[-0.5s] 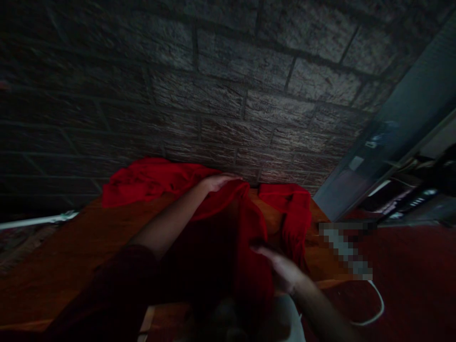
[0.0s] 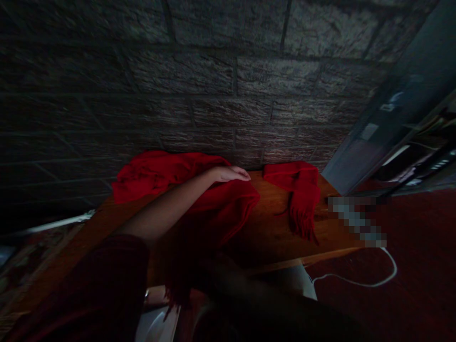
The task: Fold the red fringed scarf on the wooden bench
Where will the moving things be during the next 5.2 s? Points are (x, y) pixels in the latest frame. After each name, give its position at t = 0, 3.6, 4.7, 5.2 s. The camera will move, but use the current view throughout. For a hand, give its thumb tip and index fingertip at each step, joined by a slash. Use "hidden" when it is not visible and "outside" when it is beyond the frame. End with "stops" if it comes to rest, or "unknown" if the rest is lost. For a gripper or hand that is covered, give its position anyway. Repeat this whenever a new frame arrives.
left hand: (249, 183)/(250, 181) (186, 208)/(193, 197) (188, 198)/(190, 201) (191, 205)/(190, 196)

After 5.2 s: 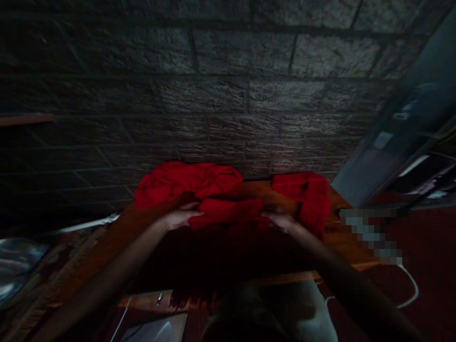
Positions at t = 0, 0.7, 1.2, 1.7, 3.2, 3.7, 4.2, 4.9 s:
red fringed scarf: (229, 219) (285, 193) (324, 172) (330, 170) (298, 186) (306, 183) (312, 187) (321, 182)
left hand: (206, 213)/(204, 203) (270, 175)/(268, 164) (289, 157)/(287, 151) (298, 156)/(297, 150) (277, 175)/(273, 175) (280, 173)/(273, 171) (304, 204)/(314, 198) (322, 205)/(328, 193)
right hand: (261, 213)/(259, 210) (321, 202)/(319, 195) (366, 163)/(365, 159) (370, 160)/(369, 159) unknown

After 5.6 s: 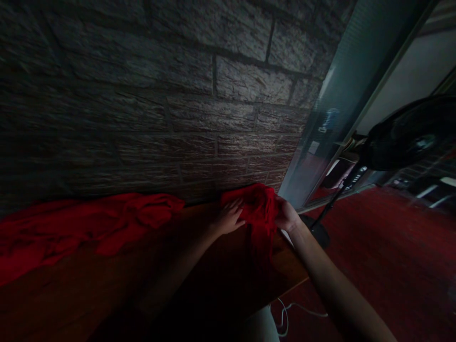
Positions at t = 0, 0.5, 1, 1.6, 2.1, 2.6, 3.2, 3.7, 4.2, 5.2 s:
red fringed scarf: (254, 205) (255, 208) (256, 208) (256, 210) (252, 209) (254, 207) (258, 212) (259, 212) (251, 214) (256, 210)
left hand: (247, 223)/(248, 208) (242, 224)/(247, 210) (245, 218)/(252, 211) (253, 211)/(263, 215) (250, 212)/(260, 220) (250, 209)/(263, 216) (253, 220)/(253, 221) (253, 213)/(259, 216) (230, 211)/(232, 213) (266, 242)/(267, 242)
right hand: (270, 198)/(264, 196) (266, 226)/(263, 229) (255, 227)/(254, 229) (270, 223)/(269, 224) (266, 194)/(267, 194) (270, 196)/(272, 196) (266, 234)/(267, 234) (260, 239)/(261, 235) (264, 237)/(263, 236) (260, 241)/(261, 240)

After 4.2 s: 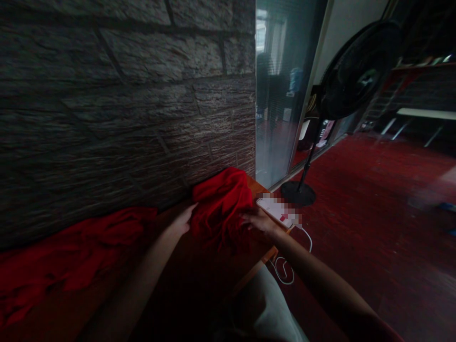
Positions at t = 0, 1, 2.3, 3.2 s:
left hand: (202, 203)/(205, 204) (239, 220)/(242, 220) (229, 217)/(227, 216) (229, 213)/(225, 213)
right hand: (239, 216)/(239, 215) (234, 222)/(237, 220) (232, 217)/(234, 215) (239, 179)/(241, 169)

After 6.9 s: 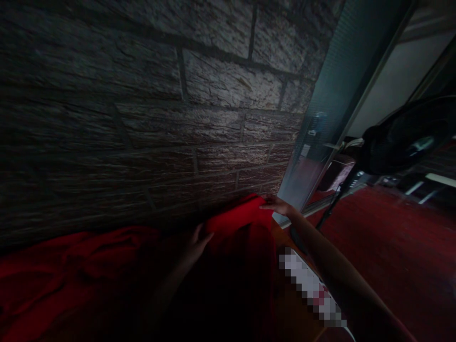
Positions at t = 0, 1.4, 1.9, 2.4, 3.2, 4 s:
left hand: (211, 231)/(207, 223) (214, 223)/(212, 226) (211, 225)/(209, 226) (212, 223)/(210, 227) (212, 219)/(205, 211) unknown
right hand: (259, 207)/(257, 202) (259, 202)/(256, 200) (258, 205)/(257, 201) (257, 205)/(254, 202) (266, 198)/(264, 193) unknown

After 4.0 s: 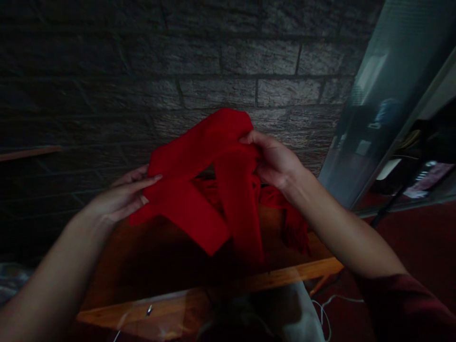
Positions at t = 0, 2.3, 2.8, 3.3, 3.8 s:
red fringed scarf: (207, 166) (228, 215) (230, 218) (235, 219) (234, 218)
left hand: (165, 178)/(167, 166) (206, 218)/(202, 213) (208, 217)/(205, 213) (210, 216)/(207, 211) (211, 218)/(209, 208)
right hand: (242, 142)/(237, 139) (249, 196)/(246, 192) (249, 202)/(250, 201) (254, 203)/(256, 197) (257, 201)/(262, 196)

